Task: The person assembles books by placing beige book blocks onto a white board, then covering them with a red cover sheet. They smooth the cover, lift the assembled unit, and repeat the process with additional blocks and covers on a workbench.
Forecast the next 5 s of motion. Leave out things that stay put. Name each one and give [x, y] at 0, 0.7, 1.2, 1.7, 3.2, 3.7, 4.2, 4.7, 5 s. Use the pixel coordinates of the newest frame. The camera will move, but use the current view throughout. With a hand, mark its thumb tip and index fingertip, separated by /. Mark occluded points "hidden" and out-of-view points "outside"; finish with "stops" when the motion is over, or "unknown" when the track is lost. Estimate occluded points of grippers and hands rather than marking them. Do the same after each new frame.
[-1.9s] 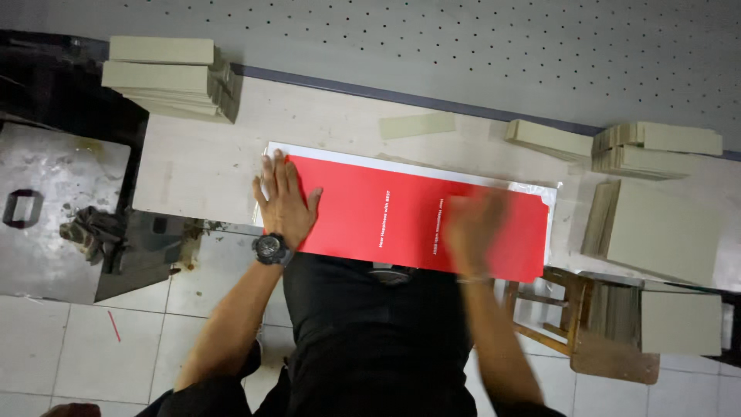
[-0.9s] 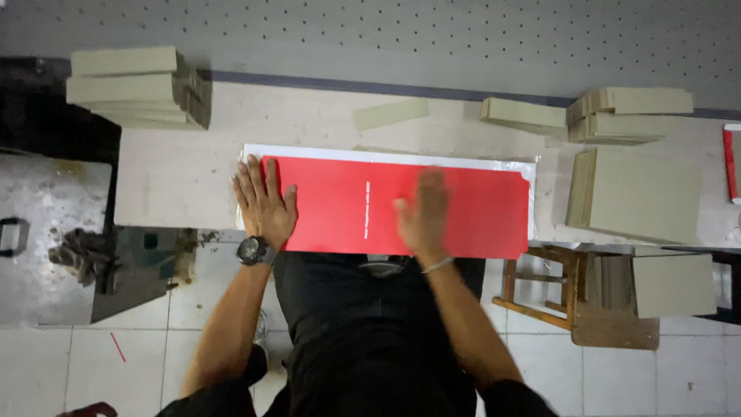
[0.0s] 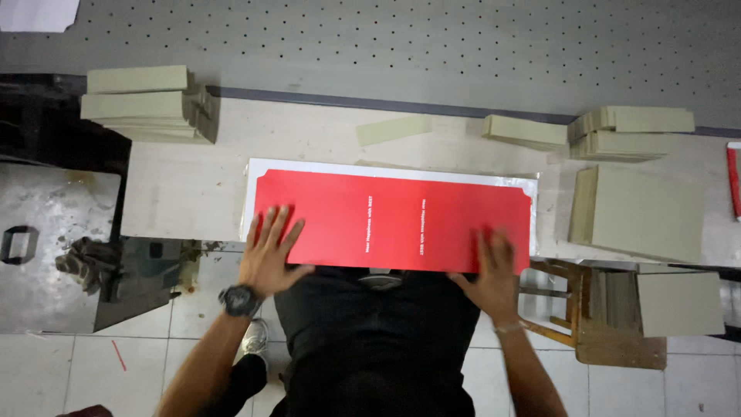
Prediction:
red cover sheet with white back: [391, 221] [403, 183] [576, 26] stops
narrow beige spine strip: [393, 129] [393, 129] [393, 129] [388, 131] [411, 222] [412, 217] stops
left hand: [315, 257]/[305, 214] [236, 157]/[228, 137] [275, 38]/[271, 3] [360, 164]/[360, 154] [394, 232]/[391, 191] [394, 227]/[389, 191] [391, 217]/[387, 189] [390, 212]/[392, 181] [478, 210]/[495, 178]
right hand: [445, 268]/[476, 226] [583, 192]/[603, 188] [476, 94]/[482, 68] [413, 138]/[410, 120] [402, 233]/[409, 208] [395, 232]/[402, 204] [389, 239]/[391, 213] [452, 224]/[471, 197] [609, 248]/[655, 227]

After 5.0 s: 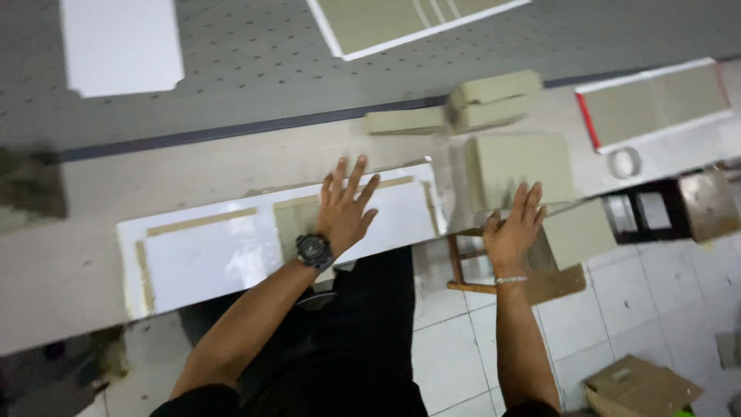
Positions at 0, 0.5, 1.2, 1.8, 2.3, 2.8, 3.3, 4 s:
red cover sheet with white back: [122, 44] [122, 44] [122, 44] [122, 44] [122, 44] [122, 44] [122, 44] [314, 11]
large beige board panel: hidden [527, 171] [518, 168] [229, 249] [208, 277] [210, 268] [206, 266] [204, 267]
large beige board panel: [524, 169] [533, 176] [615, 235] [397, 235] [374, 223] [367, 224] stops
left hand: [373, 212]/[377, 178] [469, 182]/[488, 156] [501, 189]/[507, 181] [199, 291]/[232, 269] [192, 327]/[217, 304] [197, 317]/[218, 293] [208, 310]/[216, 286] [253, 240]/[238, 212]
right hand: [494, 210]/[521, 182] [531, 215]/[530, 193] [595, 274]/[615, 257] [391, 266]/[373, 258] [374, 258]/[350, 251] [265, 271]/[261, 238] [269, 223]/[262, 188] [329, 52]/[317, 18]

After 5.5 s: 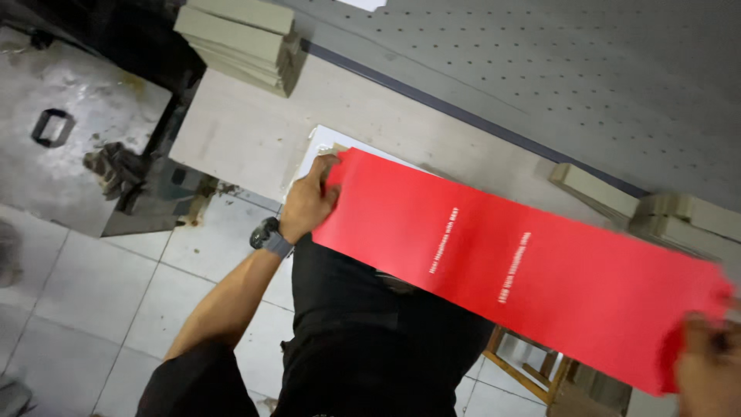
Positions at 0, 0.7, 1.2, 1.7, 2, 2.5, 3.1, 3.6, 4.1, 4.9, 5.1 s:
red cover sheet with white back: [509, 262] [451, 244] [438, 238] [439, 238] [433, 236] [435, 237] [435, 237] [435, 237] [432, 235] [479, 124] [445, 18]
left hand: [333, 189]/[336, 162] [315, 179]/[328, 152] [317, 180]/[329, 154] [313, 178]/[327, 151] [315, 178]/[326, 153] [357, 186]/[333, 152] [354, 186]/[331, 154] [355, 185]/[339, 154] [333, 246]/[338, 203] [305, 15]/outside unknown
right hand: [695, 319]/[701, 325] [594, 299]/[602, 281] [573, 285]/[578, 267] [565, 277]/[574, 260] [559, 273]/[570, 256] [387, 208]/[418, 186] [516, 256]/[554, 247] [408, 213]/[442, 191] [470, 297]/[517, 268] [668, 214]/[701, 192] [674, 71]/[701, 55]

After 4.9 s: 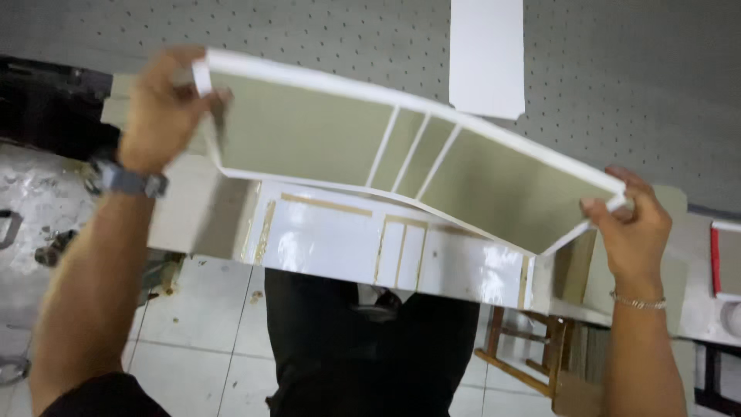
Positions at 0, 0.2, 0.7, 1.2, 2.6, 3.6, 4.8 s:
red cover sheet with white back: [411, 151] [362, 63] [612, 125] stops
small stack of beige strips: [530, 188] [530, 188] [530, 188] [534, 189] [414, 171] [421, 173] [421, 173]
narrow beige spine strip: hidden hidden hidden hidden hidden [409, 280] [417, 259]
right hand: [583, 200]/[603, 177] [553, 81]/[571, 64] [520, 167]/[531, 143] [532, 210]/[548, 177] [435, 182]/[438, 162] [409, 283]/[421, 291] [439, 265]/[471, 241]

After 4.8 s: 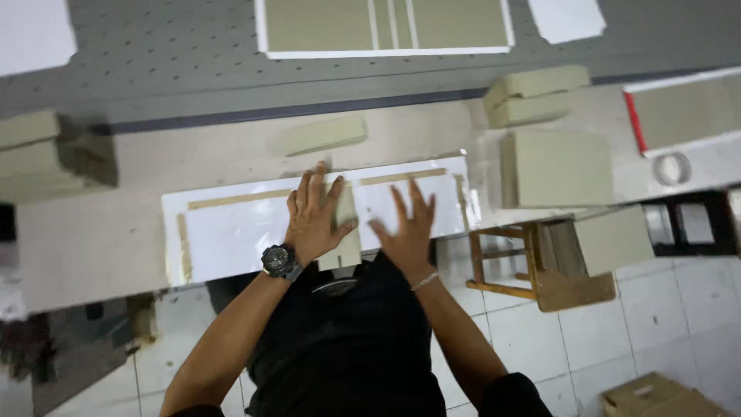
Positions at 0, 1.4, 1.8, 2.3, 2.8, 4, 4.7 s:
large beige board panel: hidden [547, 177] [450, 193] [260, 237] [252, 250] [252, 241] [250, 241]
large beige board panel: [562, 169] [645, 282] [587, 239] [417, 219] stops
left hand: [357, 226]/[345, 180] [524, 217]/[536, 195] [421, 205]/[451, 194] [237, 269]/[265, 250] [233, 279]/[261, 262] [237, 271]/[258, 252] [303, 212]/[295, 204]
right hand: [370, 222]/[393, 188] [624, 320]/[647, 308] [561, 286]/[569, 268] [410, 251]/[391, 244] [409, 250]/[385, 244] [297, 234]/[298, 211] [379, 214]/[380, 193]

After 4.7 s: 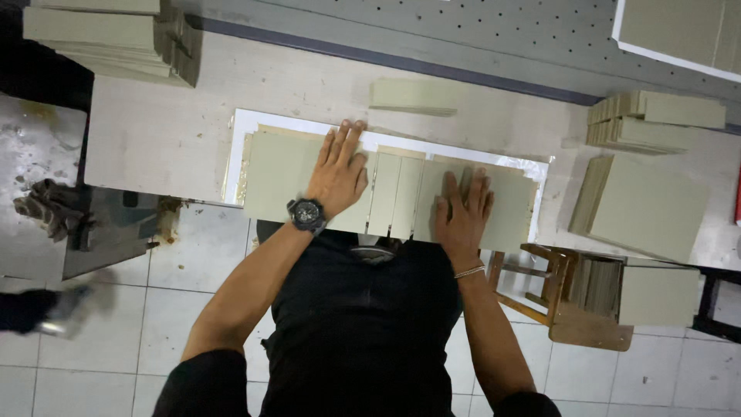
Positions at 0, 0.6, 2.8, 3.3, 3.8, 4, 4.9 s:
red cover sheet with white back: outside outside [496, 199] [394, 212] [391, 206] [384, 208] [381, 203]
left hand: [366, 168]/[361, 158] [367, 163]/[363, 149] [313, 147]/[289, 128] [246, 166]/[257, 141] [247, 166]/[257, 139] [242, 170]/[252, 144] [241, 168]/[250, 143]
right hand: [441, 195]/[449, 174] [470, 144]/[520, 118] [671, 238]/[710, 227] [553, 229]/[560, 208] [542, 220]/[551, 204] [531, 216]/[541, 199] [525, 206]/[533, 186]

